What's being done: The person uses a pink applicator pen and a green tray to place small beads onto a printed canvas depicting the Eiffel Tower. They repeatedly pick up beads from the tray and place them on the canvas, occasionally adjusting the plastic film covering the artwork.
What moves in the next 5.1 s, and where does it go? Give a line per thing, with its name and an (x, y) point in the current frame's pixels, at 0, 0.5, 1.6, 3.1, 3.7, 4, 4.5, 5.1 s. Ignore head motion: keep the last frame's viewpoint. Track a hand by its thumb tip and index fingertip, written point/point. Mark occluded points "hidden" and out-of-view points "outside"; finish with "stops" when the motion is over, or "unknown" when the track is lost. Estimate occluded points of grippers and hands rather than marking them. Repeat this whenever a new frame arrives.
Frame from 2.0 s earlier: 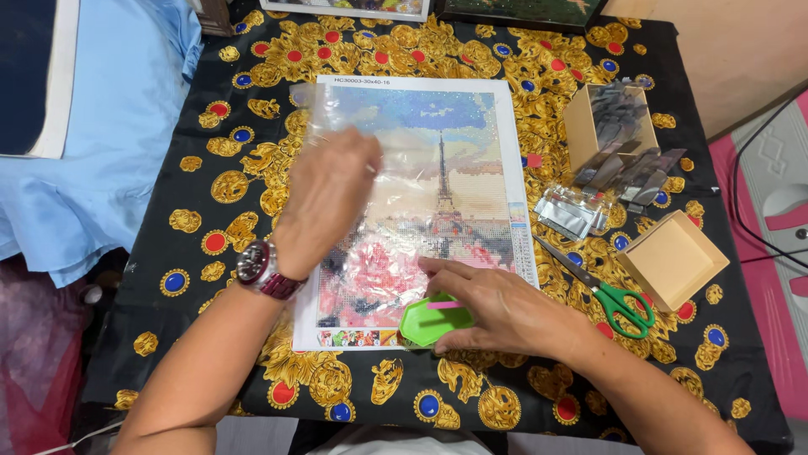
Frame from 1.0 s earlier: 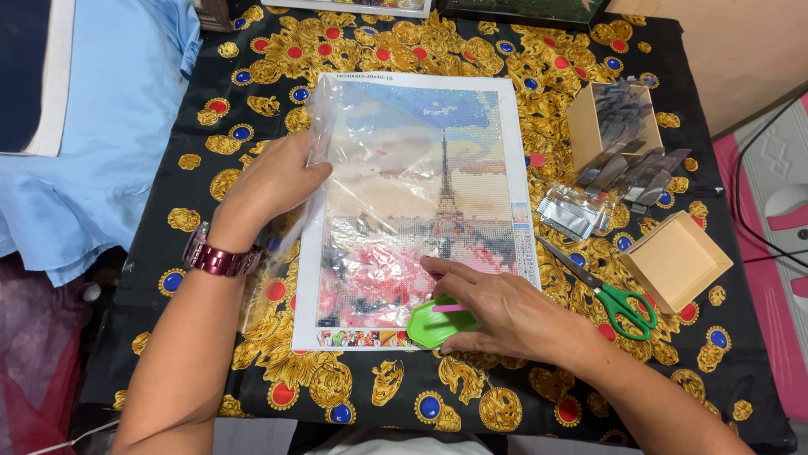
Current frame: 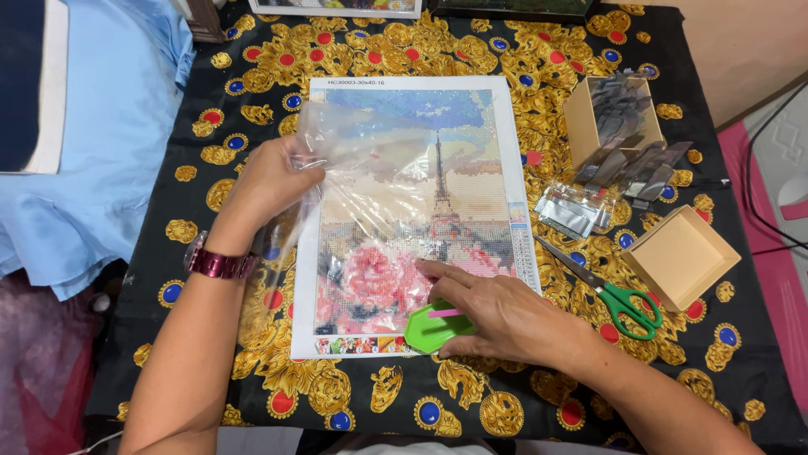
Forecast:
clear plastic cover film: (346, 212) (347, 210) (347, 214) (332, 205) (329, 204) (326, 206) (336, 193) (336, 193)
green bead tray: (438, 327) (439, 326) (442, 324) (444, 327) (445, 326) (443, 325) (445, 324) (450, 286)
pink applicator pen: (448, 312) (447, 312) (448, 311) (449, 314) (451, 312) (450, 311) (452, 313) (464, 280)
left hand: (320, 175)/(308, 167) (319, 168)/(317, 166) (324, 183)/(311, 163) (322, 235)/(317, 177) (281, 274)/(290, 184) (273, 269)/(267, 195) (371, 270)/(379, 189) (383, 294)/(421, 219)
right hand: (448, 356)/(437, 301) (450, 356)/(438, 301) (453, 353)/(446, 303) (455, 357)/(445, 303) (453, 357)/(448, 304) (452, 355)/(448, 300) (453, 356)/(448, 299) (445, 320)/(460, 271)

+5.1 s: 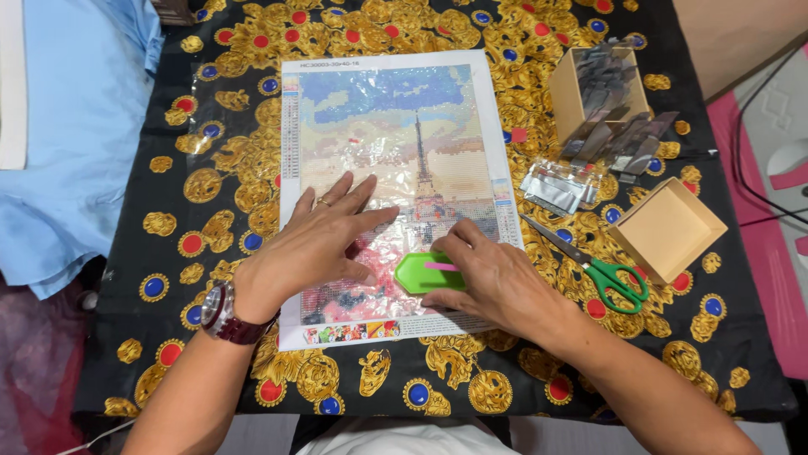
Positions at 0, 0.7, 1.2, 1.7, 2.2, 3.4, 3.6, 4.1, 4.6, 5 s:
green bead tray: (429, 273) (431, 268) (435, 265) (437, 259) (440, 257) stops
pink applicator pen: (443, 267) (455, 254) (512, 292) (527, 270) (565, 224) (718, 138) (697, 133) (687, 131) (697, 130) (709, 132)
left hand: (362, 283)/(398, 206) (413, 307)/(426, 232) (417, 300)/(423, 242) (419, 288)/(422, 240) (418, 286)/(424, 236) (423, 283)/(424, 230) stops
right hand: (424, 308)/(439, 258) (441, 294)/(442, 237) (502, 306)/(487, 273) (525, 285)/(509, 260) (555, 247)/(553, 233) (682, 148)/(685, 139) (666, 145)/(673, 131) (652, 143)/(659, 137) (658, 141)/(662, 146) (665, 141)/(666, 146)

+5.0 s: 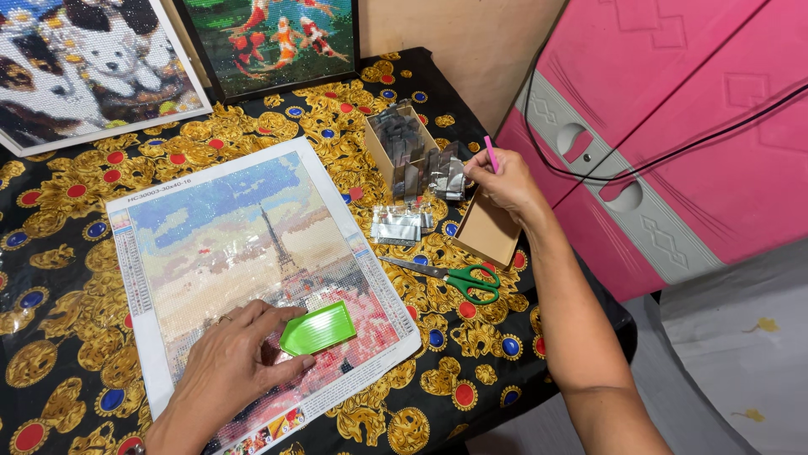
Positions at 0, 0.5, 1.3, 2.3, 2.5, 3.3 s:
pink applicator pen: (491, 154) (494, 154) (492, 156) (347, 257) (336, 264) (327, 263)
small packet of dark beads: (448, 176) (449, 176) (447, 178) (295, 298) (286, 297) (284, 308)
left hand: (312, 363)/(298, 313) (311, 362)/(296, 314) (309, 363)/(295, 315) (307, 329)/(287, 282) (292, 317)/(276, 289) (290, 326)/(282, 292)
right hand: (468, 169)/(470, 173) (468, 169)/(471, 171) (465, 168)/(470, 173) (322, 281)/(330, 279) (309, 290)/(316, 286) (301, 302)/(306, 295)

